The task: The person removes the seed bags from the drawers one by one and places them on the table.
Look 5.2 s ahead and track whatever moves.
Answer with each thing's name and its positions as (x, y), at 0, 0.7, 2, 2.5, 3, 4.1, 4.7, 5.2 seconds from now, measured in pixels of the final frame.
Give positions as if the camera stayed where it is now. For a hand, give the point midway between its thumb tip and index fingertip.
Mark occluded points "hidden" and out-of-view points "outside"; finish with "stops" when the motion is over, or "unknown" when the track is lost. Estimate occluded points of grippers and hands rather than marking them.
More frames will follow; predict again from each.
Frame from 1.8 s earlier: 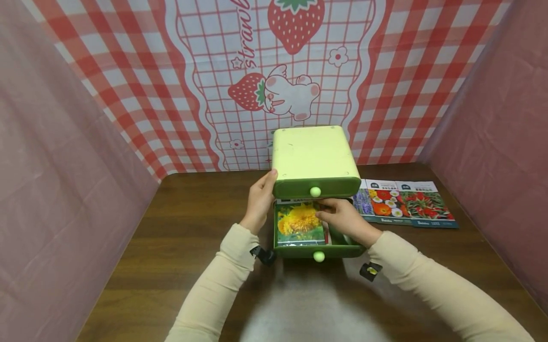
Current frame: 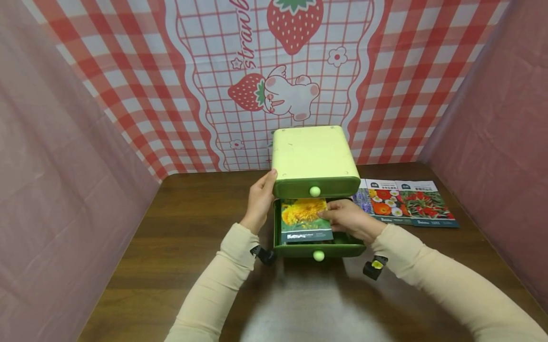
yellow sunflower seed packet: (305, 215) (317, 224) (375, 215) (384, 218) (391, 221) (374, 240) stops
right hand: (327, 215) (342, 224) (398, 217) unknown

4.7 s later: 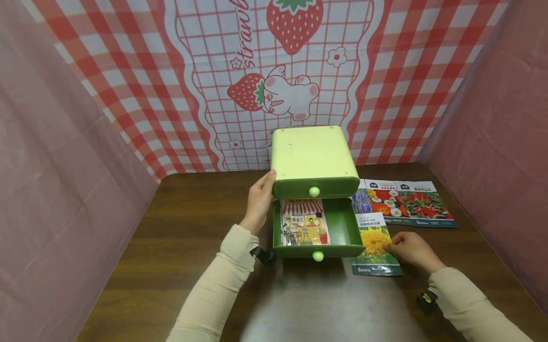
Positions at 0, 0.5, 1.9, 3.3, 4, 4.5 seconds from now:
right hand: (392, 247) (392, 246) (387, 213) (318, 215) (313, 216) (313, 217)

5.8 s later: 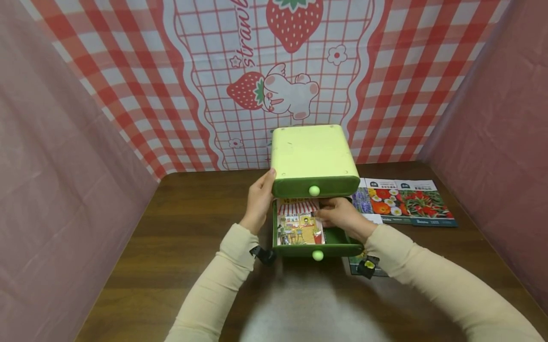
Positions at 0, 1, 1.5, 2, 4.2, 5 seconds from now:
pink cartoon shop seed packet: (301, 221) (302, 219) (308, 215) (321, 220) (411, 233) (408, 241)
right hand: (321, 207) (321, 216) (327, 212) (339, 217) (431, 232) (429, 239)

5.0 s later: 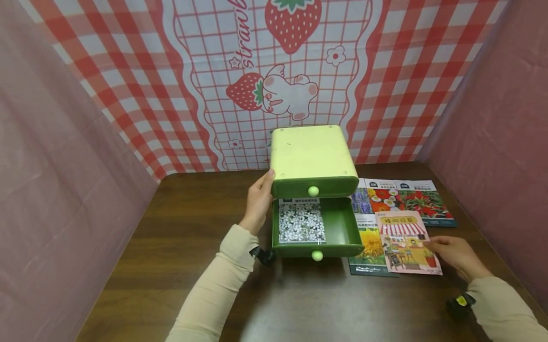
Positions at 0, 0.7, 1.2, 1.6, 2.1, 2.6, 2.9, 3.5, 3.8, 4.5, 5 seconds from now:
right hand: (429, 239) (429, 245) (428, 245) (430, 239) (424, 208) (360, 206) (334, 209) (317, 206) stops

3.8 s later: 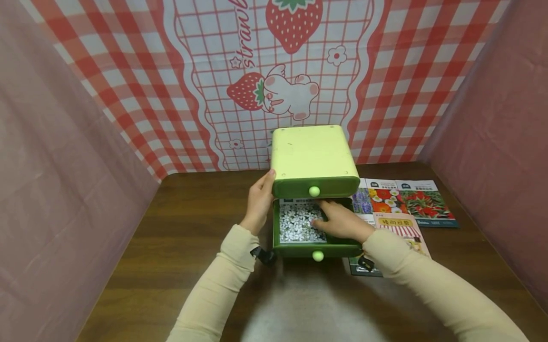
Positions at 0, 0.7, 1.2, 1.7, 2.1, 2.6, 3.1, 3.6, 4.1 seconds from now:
right hand: (316, 208) (315, 210) (315, 209) (318, 206) (320, 206) (324, 207) (320, 220) (324, 219) (331, 213)

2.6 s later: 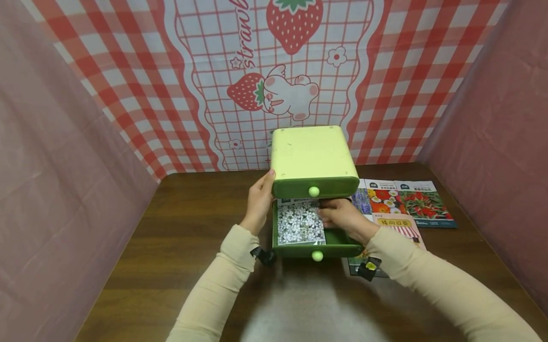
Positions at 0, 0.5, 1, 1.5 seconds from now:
right hand: (323, 208) (320, 221) (323, 219) (330, 214)

